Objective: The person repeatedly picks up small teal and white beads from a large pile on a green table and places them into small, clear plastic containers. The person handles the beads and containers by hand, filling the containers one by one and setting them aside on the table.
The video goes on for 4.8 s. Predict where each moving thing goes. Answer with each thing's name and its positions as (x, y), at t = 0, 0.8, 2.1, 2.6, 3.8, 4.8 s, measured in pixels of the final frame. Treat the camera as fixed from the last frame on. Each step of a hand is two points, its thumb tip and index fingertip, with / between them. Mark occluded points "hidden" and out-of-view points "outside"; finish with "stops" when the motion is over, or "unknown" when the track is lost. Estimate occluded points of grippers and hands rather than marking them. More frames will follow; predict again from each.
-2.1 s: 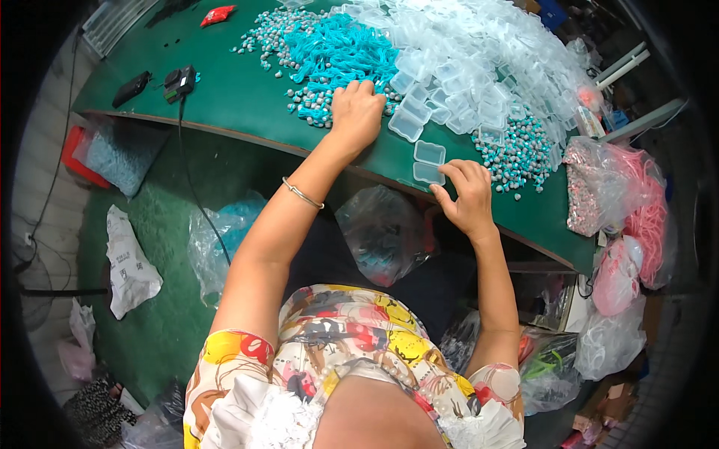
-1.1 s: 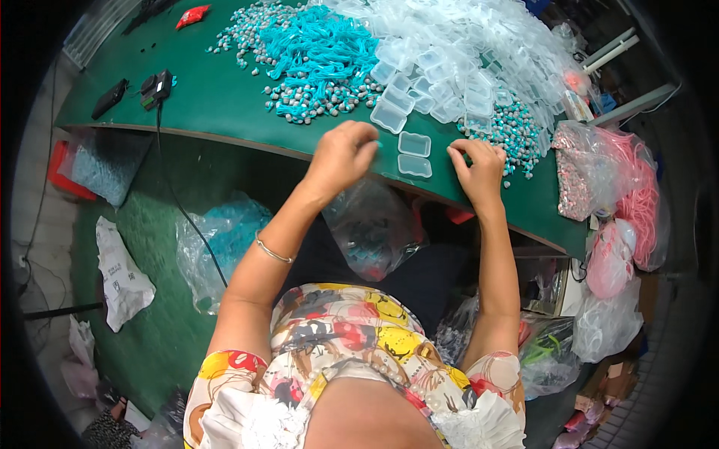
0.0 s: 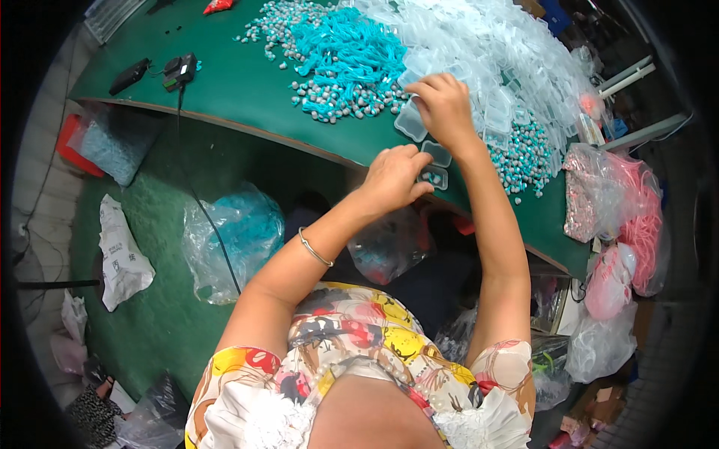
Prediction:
coiled teal cord: hidden (387, 77) (425, 174) (430, 174) (429, 176) hidden
right hand: (415, 97)/(408, 91) (394, 85)/(384, 78) (440, 176)/(438, 168) (448, 162)/(449, 150) (451, 193)/(447, 177) (438, 182)/(444, 167)

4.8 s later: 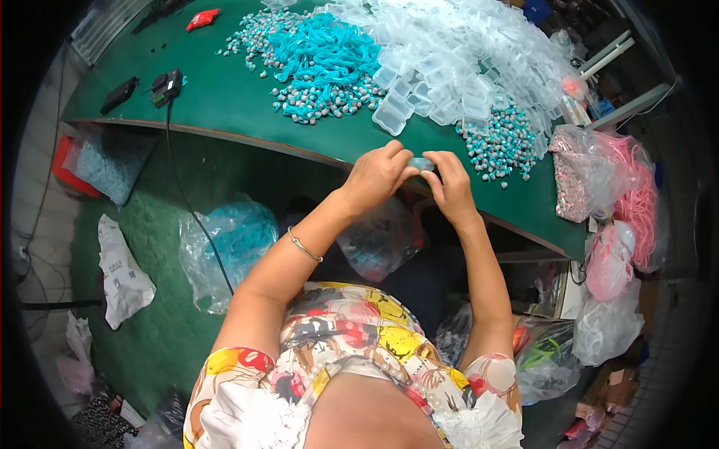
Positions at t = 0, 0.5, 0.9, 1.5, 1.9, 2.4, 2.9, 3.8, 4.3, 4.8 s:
clear hinged plastic container: (421, 164) (414, 168) (398, 233) hidden hidden hidden hidden hidden hidden hidden
clear hinged plastic container: (392, 113) (392, 113) (394, 113) (434, 136) (438, 155) (436, 157) (436, 157) (430, 151) (428, 148) hidden
clear hinged plastic container: (392, 113) (392, 113) (392, 113) (413, 138) (411, 121) stops
left hand: (413, 173)/(410, 158) (408, 175)/(405, 163) (392, 237)/(393, 226) (387, 127)/(390, 119) (395, 109)/(394, 105) (381, 140)/(380, 135) (377, 139)/(379, 131) (417, 171)/(418, 159) (413, 169)/(421, 142) (418, 171)/(418, 142)
right hand: (425, 173)/(429, 158) (421, 172)/(422, 158) (392, 139)/(395, 130) (438, 162)/(442, 158) (439, 179)/(442, 175) (473, 178)/(474, 174) (475, 172)/(481, 168) (430, 167)/(434, 165) (429, 164)/(431, 157) (349, 89)/(347, 79)

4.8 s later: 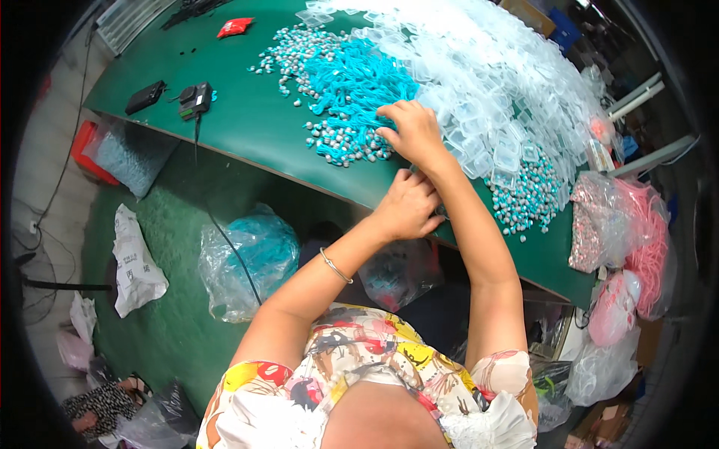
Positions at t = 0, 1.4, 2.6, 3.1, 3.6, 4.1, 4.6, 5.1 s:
coiled teal cord: (381, 120) (449, 206) (447, 207) (448, 205) (453, 206) (450, 209) (448, 210) (444, 205)
left hand: (441, 218)/(445, 190) (437, 220)/(442, 193) (436, 218)/(449, 180) (439, 217)/(453, 184) (437, 215)/(446, 202) (436, 215)/(445, 204) (435, 216)/(445, 200) (436, 216)/(441, 184)
right hand: (381, 128)/(380, 117) (458, 192)/(460, 180) (474, 216)/(475, 202) (460, 220)/(465, 204) (461, 216)/(467, 202) (457, 216)/(458, 208) (451, 203)/(466, 184) (452, 202)/(465, 189)

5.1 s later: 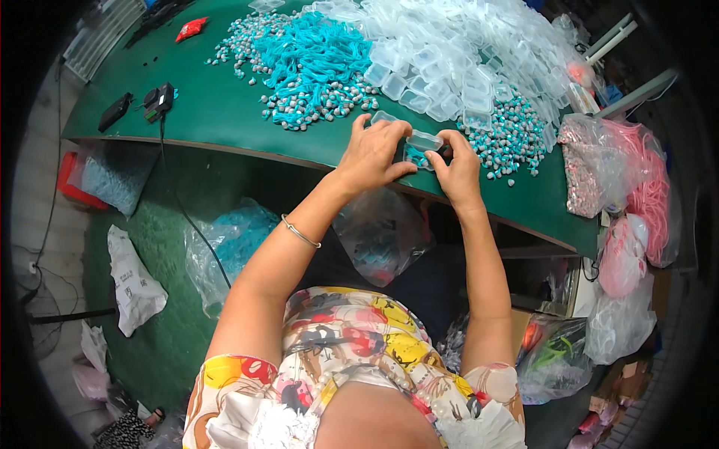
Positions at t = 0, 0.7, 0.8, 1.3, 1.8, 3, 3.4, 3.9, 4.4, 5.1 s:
clear hinged plastic container: (383, 119) (383, 119) (383, 119) (383, 119) (383, 119) (375, 118) (405, 154) stops
left hand: (411, 170)/(409, 134) (408, 167)/(402, 153) (407, 166)/(400, 151) (404, 168)/(405, 148) (404, 157)/(417, 140) (337, 165)/(340, 157) (333, 119)/(330, 118) (332, 120)/(333, 119) (357, 136)/(361, 130) (397, 168)/(400, 147)
right hand: (426, 154)/(438, 138) (429, 153)/(435, 145) (430, 155)/(434, 151) (425, 168)/(432, 153) (421, 167)/(430, 149) (377, 124)/(376, 110) (427, 160)/(410, 151) (470, 140)/(474, 132) (454, 145)/(456, 142) (415, 167)/(419, 163)

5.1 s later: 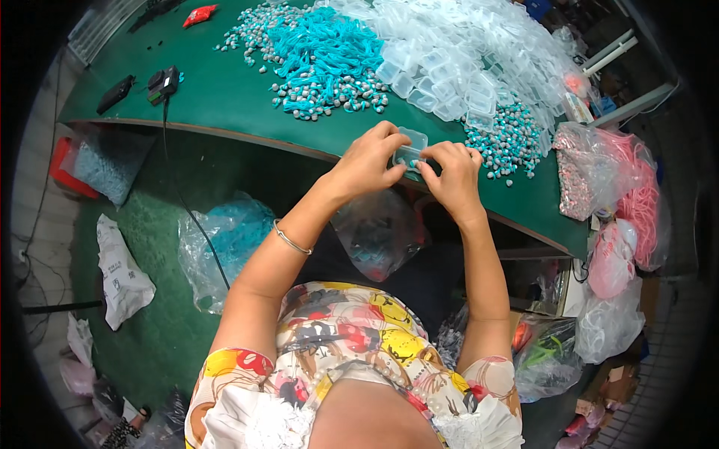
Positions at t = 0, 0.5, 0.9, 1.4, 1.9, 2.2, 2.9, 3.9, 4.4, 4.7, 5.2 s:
clear hinged plastic container: (410, 150) (409, 149) (404, 167) (415, 156) (410, 150) (412, 149) (416, 161) hidden hidden hidden hidden
clear hinged plastic container: hidden hidden hidden hidden hidden hidden hidden (465, 109) (477, 114) (451, 144) (415, 152)
coiled teal cord: hidden hidden (328, 106) (372, 100) (408, 154) (414, 158) hidden hidden hidden hidden hidden
left hand: (403, 163)/(407, 144) (403, 170)/(405, 147) (408, 170)/(406, 146) (410, 171)/(408, 151) (404, 170)/(404, 144) (403, 171)/(404, 149) (408, 164)/(403, 154) (374, 133)/(374, 121) (375, 107)/(379, 105) (380, 131)/(384, 127) (383, 132)/(380, 126)
right hand: (419, 164)/(424, 160) (420, 166)/(426, 162) (331, 109)/(332, 102) (387, 108)/(383, 97) (423, 159)/(422, 153) (427, 143)/(425, 131) (416, 170)/(417, 155) (447, 117)/(455, 100) (480, 107)/(482, 102) (469, 139)/(469, 133) (466, 143)/(472, 143)

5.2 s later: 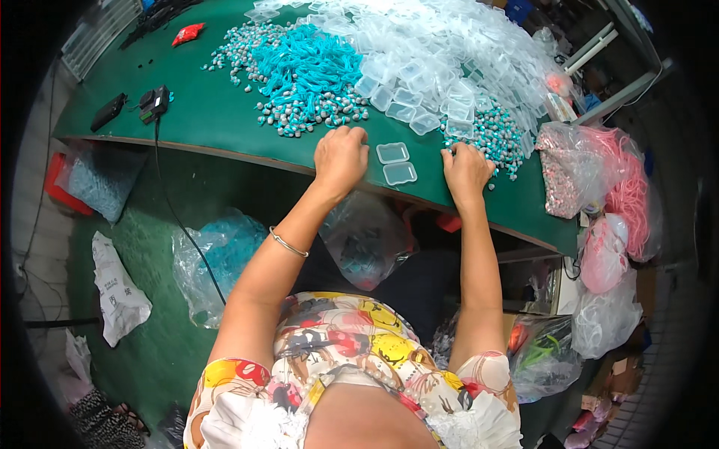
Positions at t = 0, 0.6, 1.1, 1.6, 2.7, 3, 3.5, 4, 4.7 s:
coiled teal cord: hidden hidden hidden hidden (396, 156) (384, 163) stops
left hand: (364, 145)/(362, 139) (390, 175)/(394, 169) (384, 173)/(386, 161) (389, 181)/(388, 155) (384, 183)/(384, 153) (386, 182)/(382, 155) (386, 183)/(382, 155) (386, 182)/(383, 155) (387, 183)/(373, 158)
right hand: (447, 150)/(453, 150) (410, 175)/(407, 168) (400, 175)/(397, 170) (371, 105)/(364, 100) (402, 163)/(404, 153) (391, 167)/(393, 158) (404, 170)/(403, 162) (403, 154)/(403, 141) (402, 155)/(405, 147)

